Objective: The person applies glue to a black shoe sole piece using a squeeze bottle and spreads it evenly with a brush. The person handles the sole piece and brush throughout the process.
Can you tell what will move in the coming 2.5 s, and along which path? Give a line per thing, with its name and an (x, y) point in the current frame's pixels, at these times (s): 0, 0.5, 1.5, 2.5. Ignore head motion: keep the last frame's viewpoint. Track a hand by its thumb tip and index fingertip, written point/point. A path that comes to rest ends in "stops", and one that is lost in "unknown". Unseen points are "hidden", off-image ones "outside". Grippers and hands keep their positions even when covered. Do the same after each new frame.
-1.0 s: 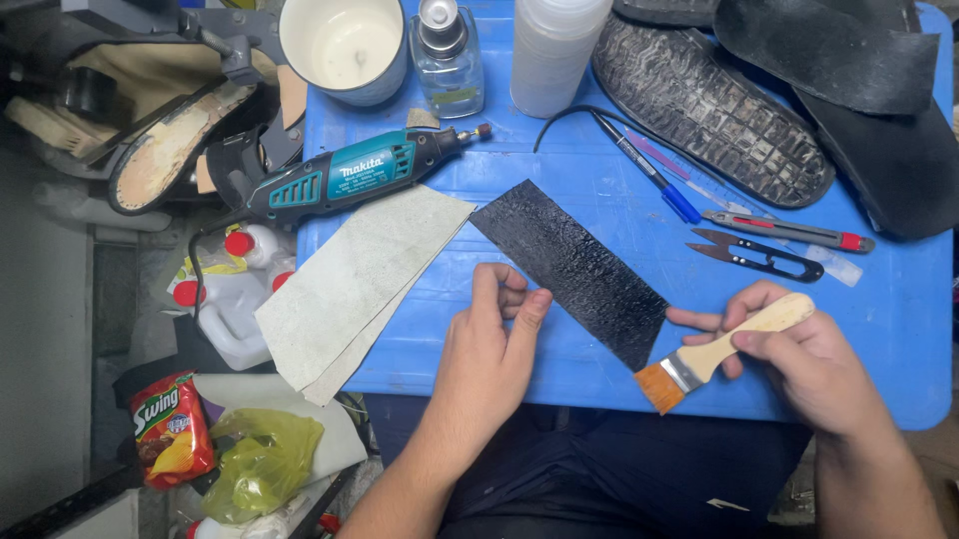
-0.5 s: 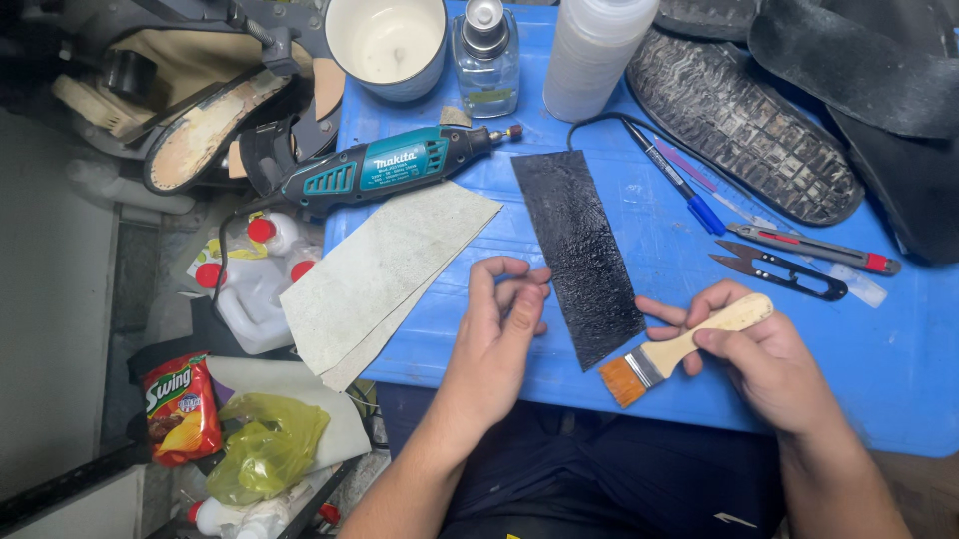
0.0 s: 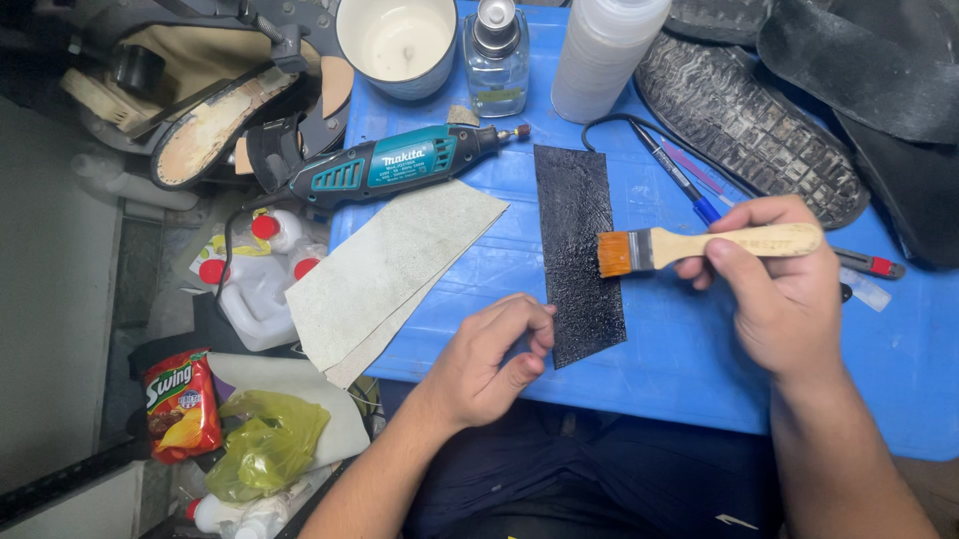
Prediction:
black textured sole piece: (580, 253) (584, 250) (601, 252) (628, 251)
wooden-handled brush with orange bristles: (707, 246) (634, 242) (669, 286) (701, 272)
left hand: (555, 365)/(549, 341) (601, 412)/(573, 338) (657, 407)/(623, 377) (672, 322)/(593, 274)
right hand: (721, 241)/(725, 226) (639, 243)/(642, 233) (673, 292)/(690, 279) (722, 272)/(725, 258)

